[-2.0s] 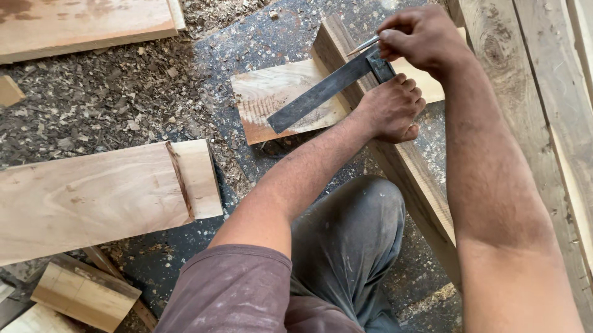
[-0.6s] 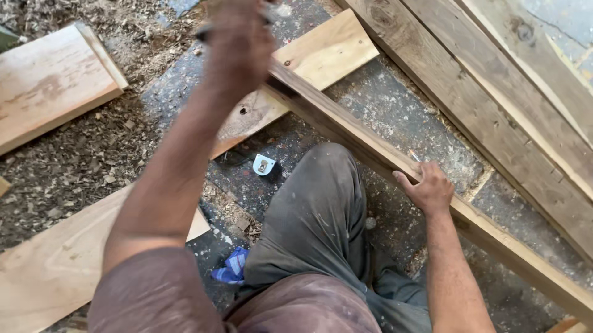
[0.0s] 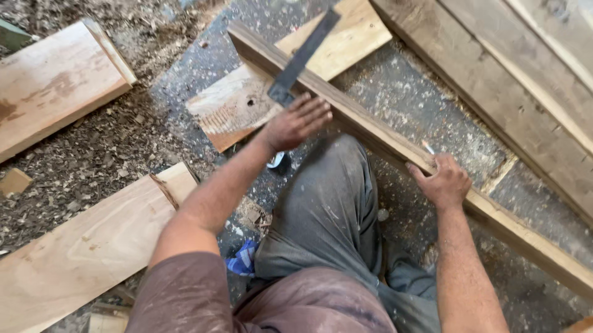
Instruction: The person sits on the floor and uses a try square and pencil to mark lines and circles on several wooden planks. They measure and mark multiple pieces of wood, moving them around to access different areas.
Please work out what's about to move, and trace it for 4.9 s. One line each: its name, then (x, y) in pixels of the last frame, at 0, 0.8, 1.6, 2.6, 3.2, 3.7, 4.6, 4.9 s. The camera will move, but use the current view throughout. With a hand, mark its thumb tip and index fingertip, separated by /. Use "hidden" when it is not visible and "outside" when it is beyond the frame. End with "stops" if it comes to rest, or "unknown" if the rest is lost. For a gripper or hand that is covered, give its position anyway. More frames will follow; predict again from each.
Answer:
metal try square: (298, 63) (271, 44) (329, 81) (447, 303) (435, 331) (437, 319) (474, 270) (460, 160)
white pencil: (429, 149) (426, 167) (443, 136) (482, 307) outside outside (480, 285) (511, 191)
long dark-grained wooden plank: (454, 190) (407, 166) (420, 148) (499, 165) (478, 177) (478, 181) (511, 177) (511, 177)
left hand: (311, 119)/(331, 111) (287, 115)/(307, 102) (385, 139)/(401, 117) (547, 268)/(551, 249) (563, 233)/(563, 228) (521, 219)/(520, 209) (465, 241)/(490, 228) (473, 137)/(470, 137)
right hand: (409, 167)/(434, 161) (403, 184)/(421, 178) (427, 157)/(446, 149) (461, 318)/(478, 317) outside outside (468, 291)/(466, 296) (495, 190)/(486, 190)

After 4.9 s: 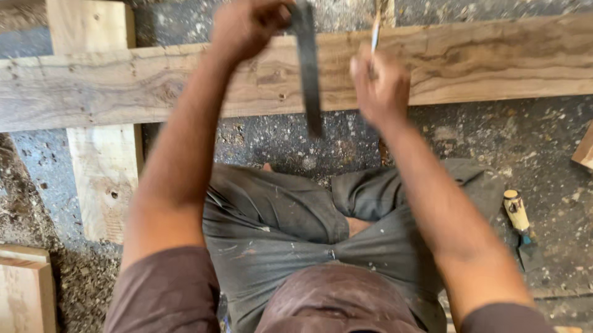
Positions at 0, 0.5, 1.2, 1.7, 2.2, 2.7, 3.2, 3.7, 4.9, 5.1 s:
metal try square: (307, 51) (292, 59) (287, 81) (312, 69) (313, 67) (314, 67) (314, 67) (320, 68) (320, 83) (349, 72)
white pencil: (375, 37) (357, 15) (323, 89) (332, 76) (333, 77) (333, 78) (338, 70) (338, 73) (383, 65) (409, 72)
long dark-grained wooden plank: (287, 76) (327, 39) (310, 65) (298, 62) (296, 61) (296, 61) (298, 58) (303, 63) (341, 66) (340, 53)
left hand: (289, 17)/(291, 16) (281, 27)/(274, 5) (280, 60)/(263, 63) (288, 68)/(288, 55) (283, 68)/(289, 56) (282, 69)/(290, 55) (283, 66)/(290, 52) (286, 70)/(297, 56) (289, 68)/(295, 54) (328, 60)/(324, 49)
right hand: (356, 56)/(354, 60) (344, 30)/(359, 38) (332, 92)/(338, 88) (332, 86)/(335, 74) (329, 86)/(334, 73) (330, 85)/(334, 74) (336, 77)/(340, 67) (337, 79)/(340, 70) (375, 63)/(375, 55) (397, 71)/(402, 65)

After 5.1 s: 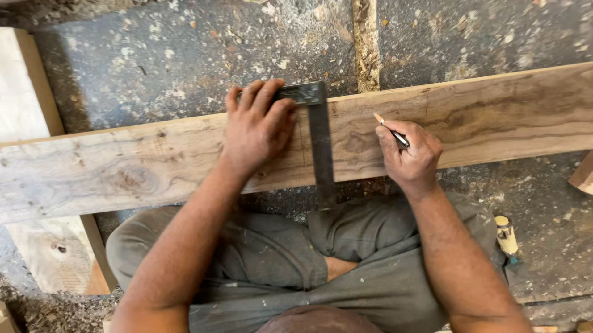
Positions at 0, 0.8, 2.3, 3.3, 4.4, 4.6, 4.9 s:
metal try square: (320, 130) (366, 114) (371, 127) (377, 111) (381, 117) (377, 120) (362, 139)
white pencil: (392, 131) (395, 121) (409, 126) (406, 120) (408, 113) (419, 117) (386, 160)
long dark-grained wooden plank: (301, 145) (344, 128) (346, 148) (355, 125) (358, 136) (354, 142) (396, 143)
left hand: (292, 115)/(287, 104) (321, 122)/(334, 100) (326, 113)/(339, 99) (341, 112)/(348, 95) (342, 112)/(348, 97) (341, 100)/(337, 80) (353, 95)/(342, 85)
right hand: (377, 129)/(383, 122) (392, 123)/(394, 104) (401, 128)/(402, 111) (403, 125)/(403, 107) (411, 119)/(411, 99) (392, 139)/(401, 115) (347, 191)/(378, 158)

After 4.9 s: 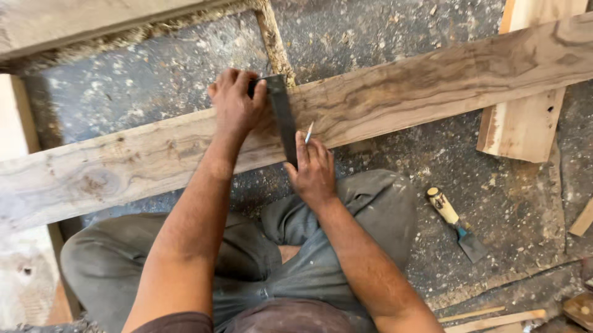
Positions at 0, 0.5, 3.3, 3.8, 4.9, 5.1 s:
metal try square: (284, 116) (344, 119) (501, 61) (502, 55) (584, 12) (580, 16)
white pencil: (309, 133) (358, 129) (518, 252) hidden outside outside
long dark-grained wooden plank: (310, 116) (293, 91) (293, 91) (418, 78) (489, 36) (488, 35)
left hand: (266, 80)/(257, 75) (316, 86)/(311, 60) (507, 10)/(495, 9) (494, 8)/(475, 13) (544, 17)/outside (532, 29)/(551, 5)
right hand: (285, 166)/(299, 130) (342, 148)/(343, 135) (510, 262)/(514, 247) unknown

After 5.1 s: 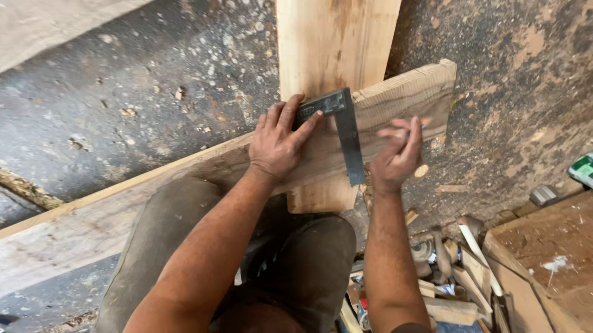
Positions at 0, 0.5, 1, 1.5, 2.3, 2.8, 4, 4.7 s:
metal try square: (347, 125) (348, 113) (351, 115) (352, 117) (357, 113) (360, 116) (418, 83) (420, 89)
white pencil: (408, 130) (361, 117) (362, 114) (362, 115) (371, 107) (375, 130) (428, 96) (427, 87)
long dark-grained wooden plank: (232, 171) (234, 163) (234, 167) (232, 165) (238, 162) (238, 162) (276, 150) (282, 148)
left hand: (300, 135)/(317, 109) (301, 131)/(321, 103) (301, 131)/(323, 103) (300, 134)/(323, 104) (307, 129)/(329, 100) (306, 127)/(330, 102) (372, 96)/(392, 75) (374, 94)/(394, 74)
right hand: (398, 128)/(407, 111) (362, 123)/(366, 111) (364, 122)/(368, 107) (369, 127)/(372, 113) (374, 118)/(376, 106) (381, 148)/(381, 134) (429, 100)/(430, 91) (428, 92)/(430, 85)

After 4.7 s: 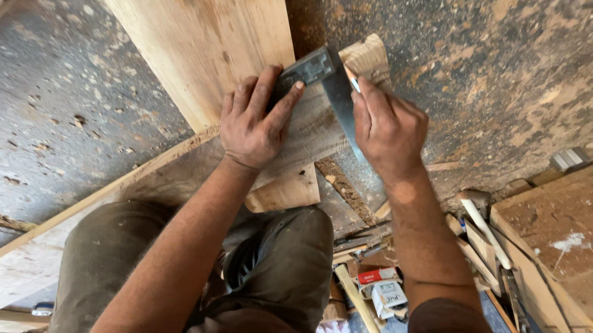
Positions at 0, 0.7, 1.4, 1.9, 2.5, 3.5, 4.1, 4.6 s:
metal try square: (338, 93) (344, 93) (359, 77) (363, 80) (364, 79) (357, 170) (349, 284) (372, 294)
white pencil: (355, 84) (407, 131) (384, 78) (380, 76) (393, 120) hidden hidden hidden
long dark-grained wooden plank: (190, 176) (185, 174) (183, 181) (186, 173) (182, 177) (147, 214) (51, 259) (27, 277)
left hand: (285, 103)/(299, 80) (286, 101)/(305, 78) (294, 98)/(321, 69) (294, 93)/(323, 67) (293, 92)/(324, 66) (94, 220)/(64, 189) (112, 234)/(109, 229) (80, 263)/(72, 246)
right hand: (356, 91)/(360, 80) (405, 135)/(408, 120) (383, 86)/(386, 70) (389, 101)/(387, 87) (394, 119)/(398, 121) (362, 219)/(379, 215) (326, 303)/(334, 302) (334, 298)/(343, 295)

